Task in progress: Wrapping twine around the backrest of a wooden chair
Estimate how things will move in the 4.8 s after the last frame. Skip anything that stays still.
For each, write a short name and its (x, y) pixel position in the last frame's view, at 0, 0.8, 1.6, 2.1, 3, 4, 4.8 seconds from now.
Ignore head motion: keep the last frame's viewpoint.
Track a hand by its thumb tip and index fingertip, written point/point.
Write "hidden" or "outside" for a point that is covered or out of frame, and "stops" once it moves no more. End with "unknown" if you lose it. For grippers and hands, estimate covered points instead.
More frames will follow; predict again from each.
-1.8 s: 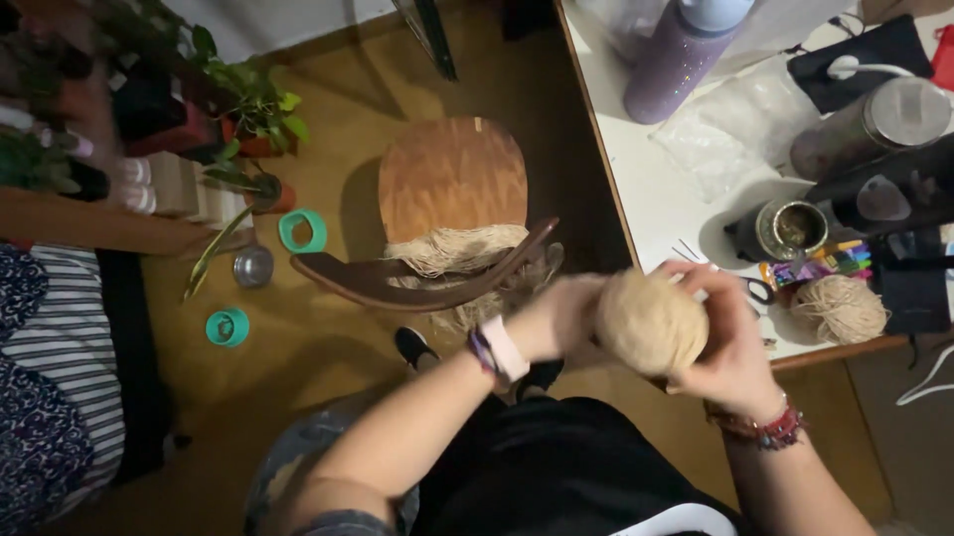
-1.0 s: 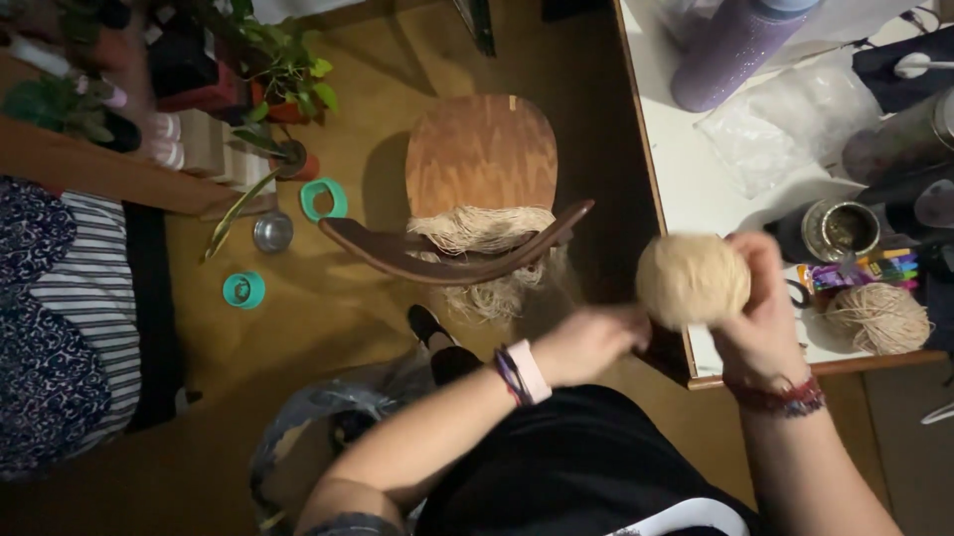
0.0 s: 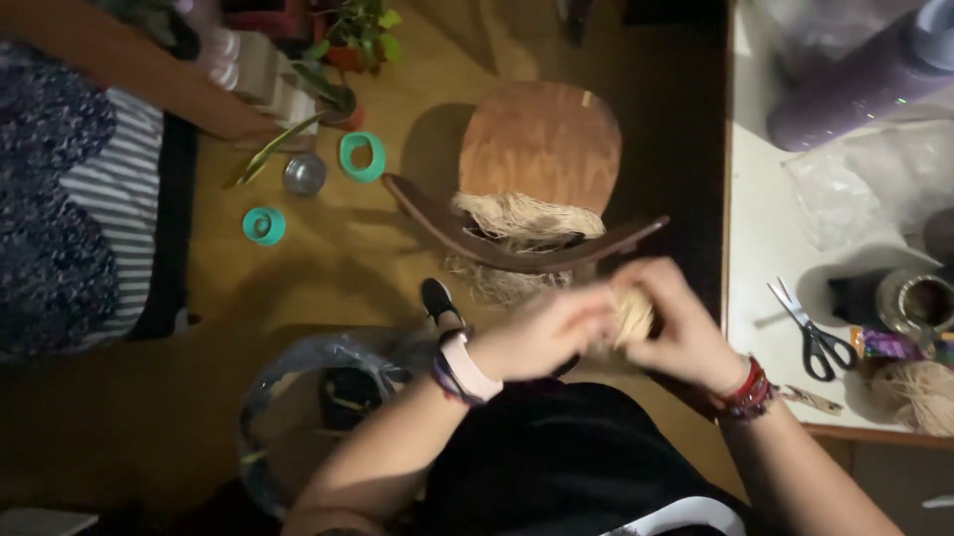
beige ball of twine: (629, 316) (456, 251) (423, 193) (451, 183) (566, 163) (503, 174) (446, 168)
left hand: (599, 325)/(634, 304) (429, 285)/(443, 300) (398, 152)/(403, 160) (452, 138)/(467, 145) (529, 168)/(533, 184) (478, 188)/(477, 197) (440, 227)/(446, 226)
right hand: (614, 350)/(614, 280) (476, 268)/(464, 212) (420, 217)/(411, 164) (456, 205)/(459, 154) (561, 194)/(584, 129) (496, 201)/(514, 150) (459, 167)/(448, 143)

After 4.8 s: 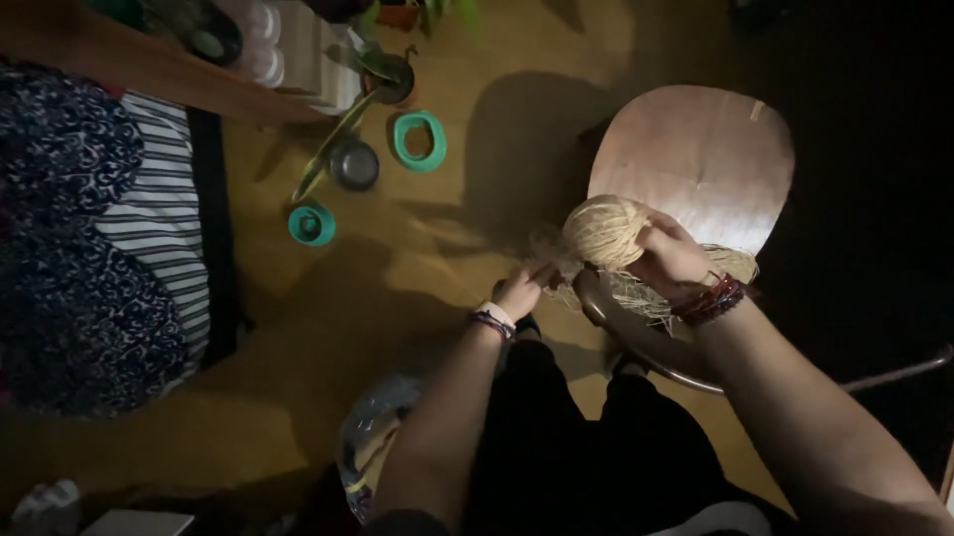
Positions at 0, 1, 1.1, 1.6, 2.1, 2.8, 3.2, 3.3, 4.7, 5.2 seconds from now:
beige ball of twine: (605, 232) (622, 231) (631, 221) (733, 240) (882, 266) (823, 273) (927, 295) (948, 301) (844, 462) (729, 452)
left hand: (563, 270)/(564, 263) (552, 265)/(558, 226) (562, 255)/(566, 214) (638, 203)/(679, 157) (756, 301)/(730, 317) (793, 308)/(780, 305) (849, 295)/(833, 305) (863, 318)/(852, 327) (803, 421)/(822, 414) (683, 438)/(675, 439)
right hand: (628, 236)/(604, 196) (636, 235)/(636, 203) (646, 231)/(648, 197) (749, 255)/(745, 221) (897, 305)/(915, 244) (802, 298)/(854, 251) (946, 324)/outside (952, 333)/outside (866, 496)/(878, 430) (746, 493)/(759, 412)

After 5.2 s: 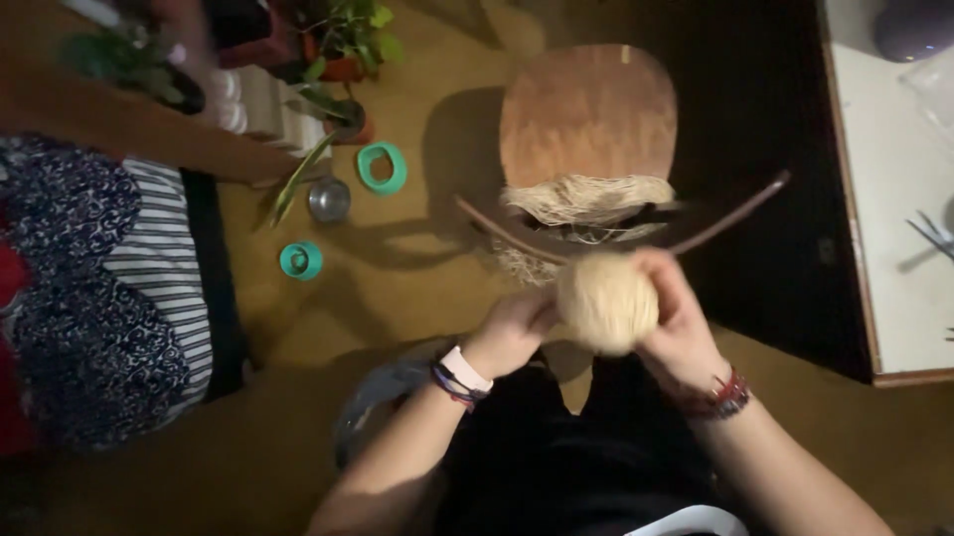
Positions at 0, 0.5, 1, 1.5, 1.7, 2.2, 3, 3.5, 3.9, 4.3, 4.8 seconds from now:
beige ball of twine: (607, 301) (465, 195) (618, 109) (867, 142) (826, 240) (859, 338) (680, 360) (543, 284) (478, 196) (519, 110) (705, 143)
left hand: (570, 302)/(567, 308) (446, 217)/(455, 227) (560, 157)/(574, 157) (787, 188)/(766, 203) (850, 168)/(841, 184) (890, 266)/(884, 286) (667, 352)/(675, 372) (527, 333)/(521, 348) (475, 256)/(477, 262) (485, 171)/(492, 171) (663, 202)/(654, 222)
right hand: (622, 329)/(630, 262) (472, 222)/(483, 161) (616, 142)/(659, 81) (864, 177)/(932, 131) (817, 264)/(848, 211) (864, 378)/(865, 308) (675, 397)/(698, 331) (544, 311)/(546, 247) (481, 233)/(490, 161) (514, 145)/(552, 81) (699, 175)/(778, 82)

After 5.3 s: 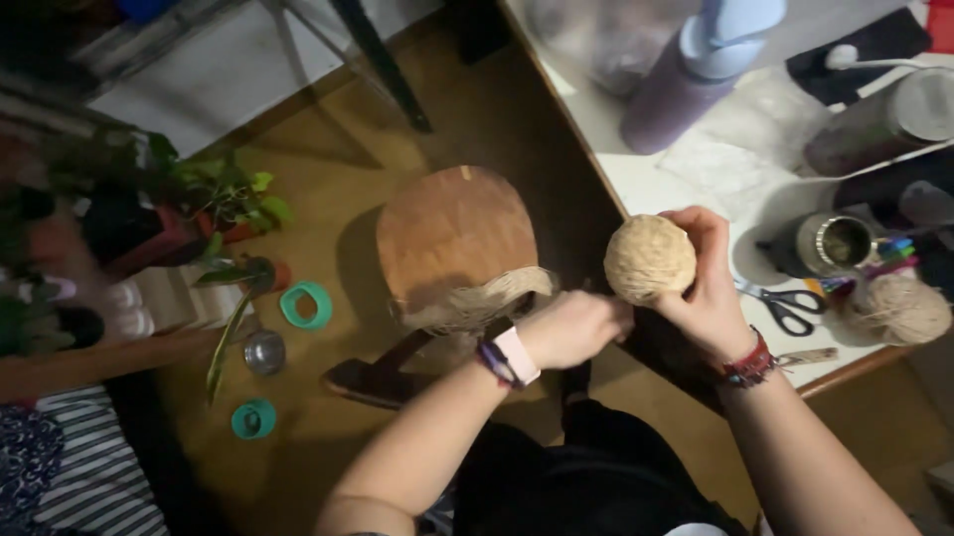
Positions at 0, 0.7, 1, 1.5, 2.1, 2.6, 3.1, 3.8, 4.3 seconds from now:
beige ball of twine: (650, 261) (704, 286) (687, 342) (598, 431) (421, 391) (378, 321) (451, 315) (675, 221) (734, 280)
left hand: (629, 324)/(624, 337) (717, 349)/(718, 365) (659, 324)/(667, 331) (569, 410)/(572, 411) (418, 472)/(425, 479) (338, 356)/(343, 373) (405, 304)/(414, 316) (635, 264)/(636, 283) (708, 334)/(708, 353)
right hand: (659, 291)/(684, 211) (721, 312)/(742, 237) (711, 377)/(707, 298) (612, 469)/(600, 381) (425, 415)/(422, 357) (386, 341)/(366, 294) (460, 343)/(443, 282) (670, 251)/(725, 193) (723, 303)/(763, 246)

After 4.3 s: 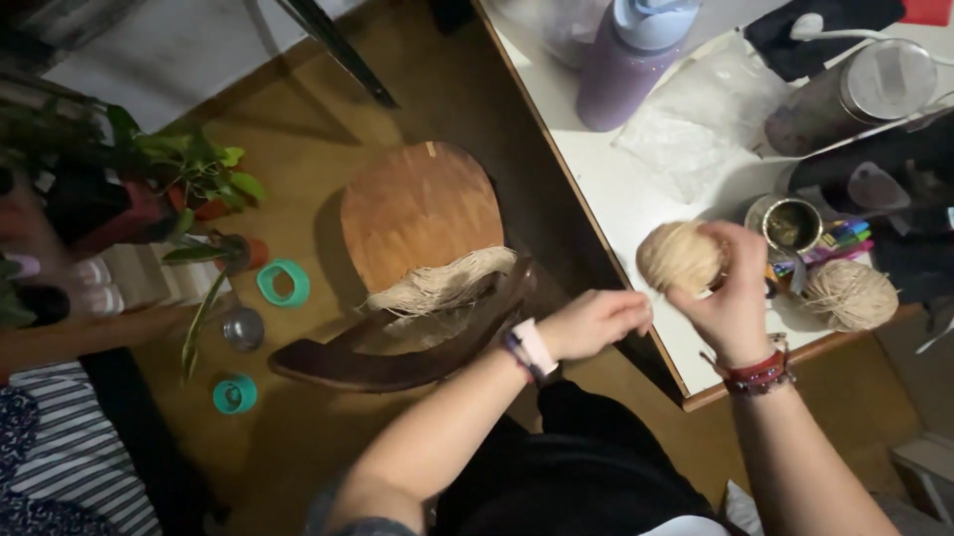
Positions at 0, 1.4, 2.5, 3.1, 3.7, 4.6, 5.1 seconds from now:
beige ball of twine: (680, 259) (362, 369) (462, 312) (651, 272) (640, 297) (401, 372) (300, 312)
left hand: (649, 313)/(649, 333) (331, 398)/(332, 410) (424, 260)/(430, 276) (627, 235)/(642, 230) (624, 365)/(619, 379) (387, 407)/(398, 415) (308, 361)/(317, 373)
right hand: (668, 283)/(709, 224) (379, 398)/(348, 339) (480, 331)/(454, 271) (666, 292)/(673, 229) (642, 324)/(674, 270) (411, 392)/(406, 334) (313, 328)/(314, 280)

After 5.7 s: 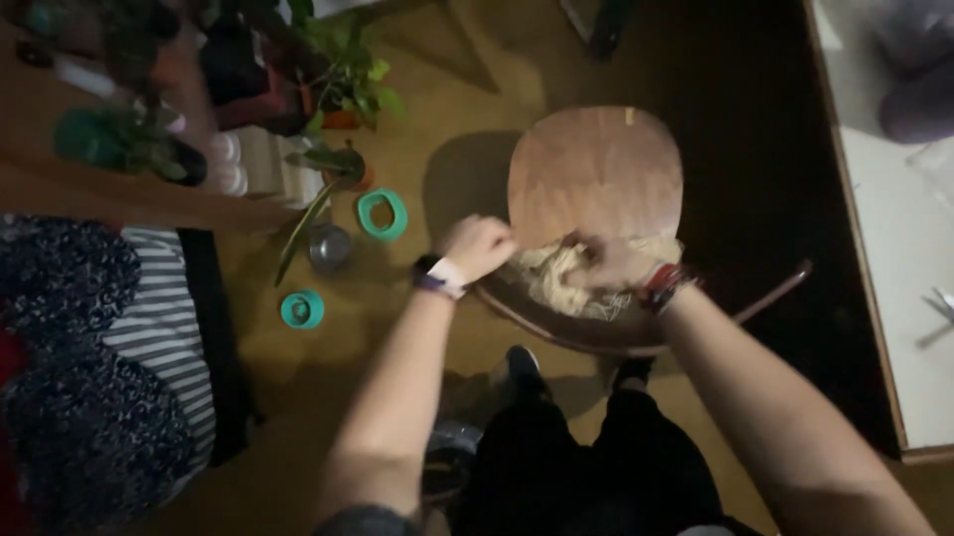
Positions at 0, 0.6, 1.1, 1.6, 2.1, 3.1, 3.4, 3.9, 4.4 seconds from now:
beige ball of twine: (563, 278) (645, 299) (748, 267) (789, 314) (829, 278) (926, 273) (938, 294) outside outside
left hand: (514, 244)/(507, 251) (550, 201)/(541, 178) (648, 235)/(654, 216) (707, 269)/(761, 243) (759, 352)/(764, 358) (860, 231)/(870, 223) (933, 284)/(906, 299) (793, 278)/(798, 290) (870, 306)/(885, 298)
right hand: (560, 281)/(560, 245) (659, 296)/(634, 254) (732, 296)/(780, 233) (807, 329)/(814, 265) (808, 308)/(865, 246) (923, 310)/outside (922, 324)/outside outside outside

